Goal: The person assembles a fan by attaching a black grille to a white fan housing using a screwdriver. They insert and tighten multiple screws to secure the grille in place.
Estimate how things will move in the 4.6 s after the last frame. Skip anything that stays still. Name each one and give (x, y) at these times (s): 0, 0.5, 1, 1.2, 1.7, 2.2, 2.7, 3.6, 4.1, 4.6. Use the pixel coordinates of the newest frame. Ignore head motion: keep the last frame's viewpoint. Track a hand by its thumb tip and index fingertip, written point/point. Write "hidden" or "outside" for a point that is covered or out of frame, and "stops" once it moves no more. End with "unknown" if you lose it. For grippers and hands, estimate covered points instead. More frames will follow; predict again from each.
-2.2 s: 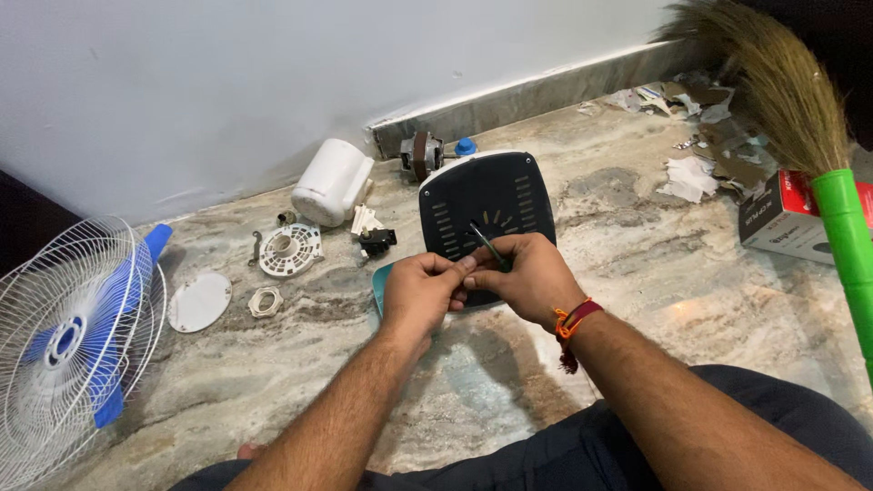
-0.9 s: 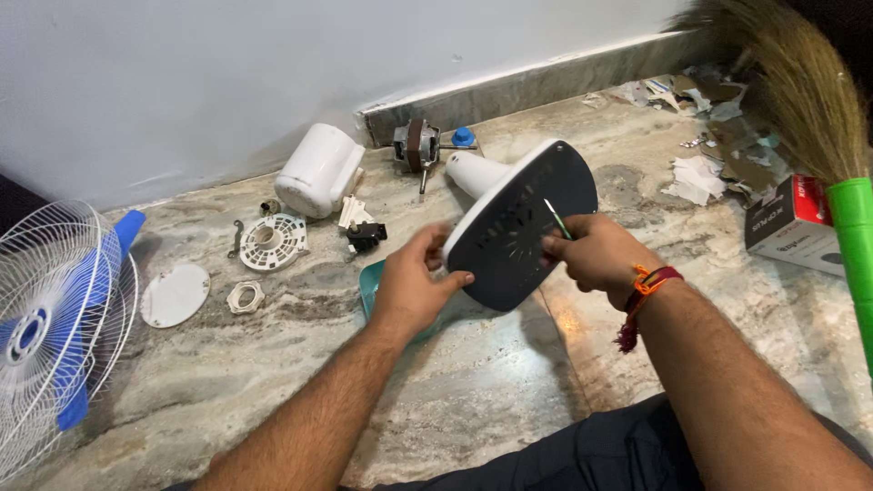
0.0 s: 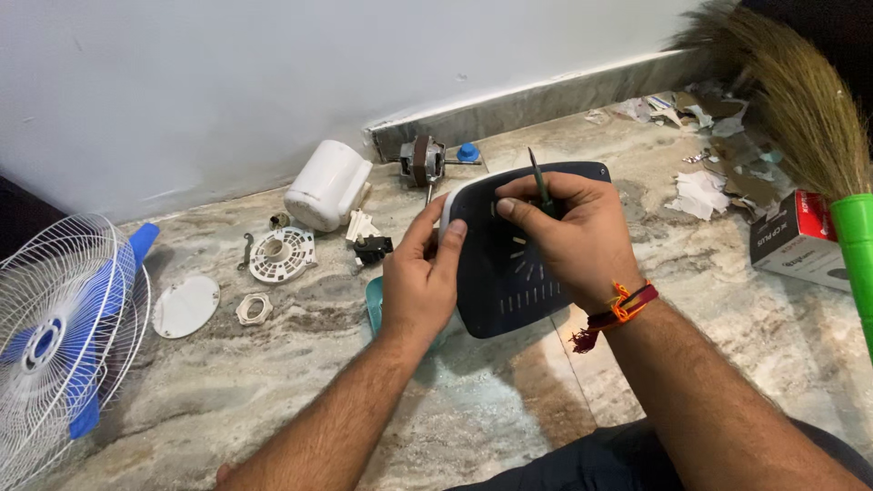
green-handled screwdriver: (543, 191) (507, 213) (503, 217) (512, 217) (510, 208) (499, 255) (500, 256) (507, 255) (507, 261) (509, 266)
small metal screw: hidden hidden hidden hidden (472, 227) (466, 233) (467, 235) (478, 241) (477, 247) (477, 250)
left hand: (459, 228)/(448, 200) (471, 235)/(461, 203) (479, 242)/(464, 208) (477, 248)/(467, 216) (468, 239)/(458, 211) (464, 239)/(455, 219) (464, 241)/(458, 223) (476, 247)/(464, 214) (478, 254)/(473, 210) (473, 284)/(470, 215)
right hand: (505, 207)/(501, 198) (487, 222)/(487, 213) (489, 232)/(491, 224) (486, 238)/(488, 232) (499, 228)/(490, 223) (494, 264)/(509, 256) (494, 270)/(509, 257) (512, 259)/(519, 264) (508, 264)/(513, 267) (507, 270)/(514, 265)

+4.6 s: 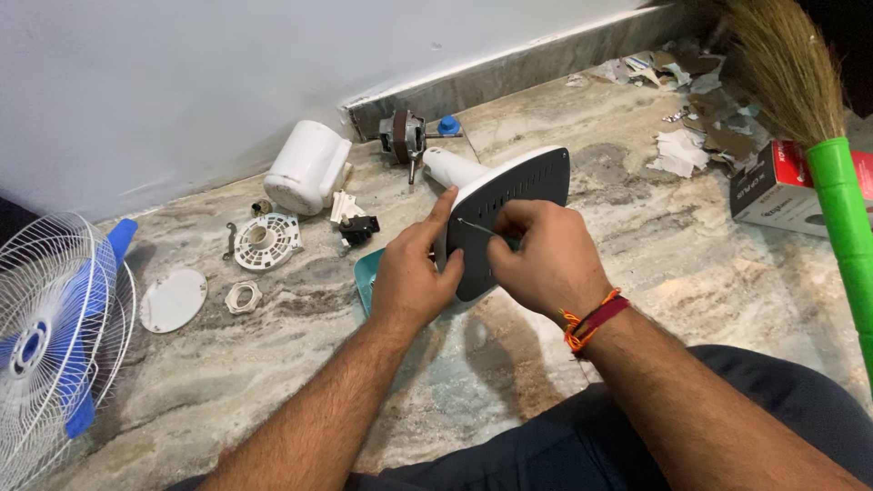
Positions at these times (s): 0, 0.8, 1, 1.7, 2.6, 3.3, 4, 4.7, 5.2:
green-handled screwdriver: (492, 235) (485, 230) (490, 233) (481, 228) (487, 240) (472, 227) (491, 229) (486, 235) (488, 236)
right hand: (491, 239)/(498, 234) (489, 218)/(501, 225) (490, 235)/(502, 232) (487, 223)/(494, 232) (484, 243)/(493, 234) (477, 228)/(492, 234) (488, 235)/(500, 229) stops

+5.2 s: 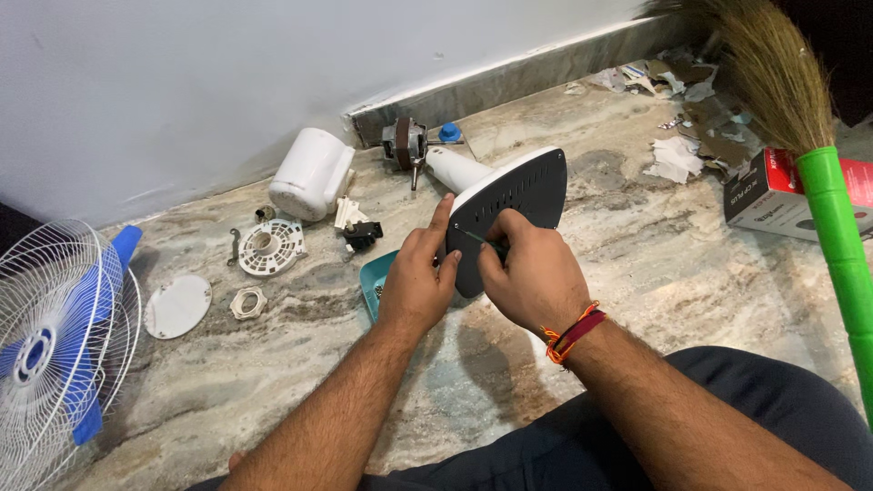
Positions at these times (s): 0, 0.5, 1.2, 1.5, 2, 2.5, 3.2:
green-handled screwdriver: (488, 243) (489, 240) (475, 238) (473, 238) (466, 240) (465, 233) (509, 205)
small metal screw: (454, 226) (456, 225) (456, 225) (454, 225) (452, 226) (446, 221) (459, 207)
left hand: (459, 256)/(445, 195) (457, 258)/(445, 197) (459, 258)/(449, 197) (459, 260)/(448, 196) (454, 259)/(447, 194) (448, 250)/(441, 186) (404, 251)/(396, 242)
right hand: (483, 245)/(496, 241) (485, 244)/(497, 240) (480, 246)/(488, 251) (478, 231)/(468, 253) (473, 248)/(486, 260) (473, 235)/(465, 251) (520, 217)/(516, 223)

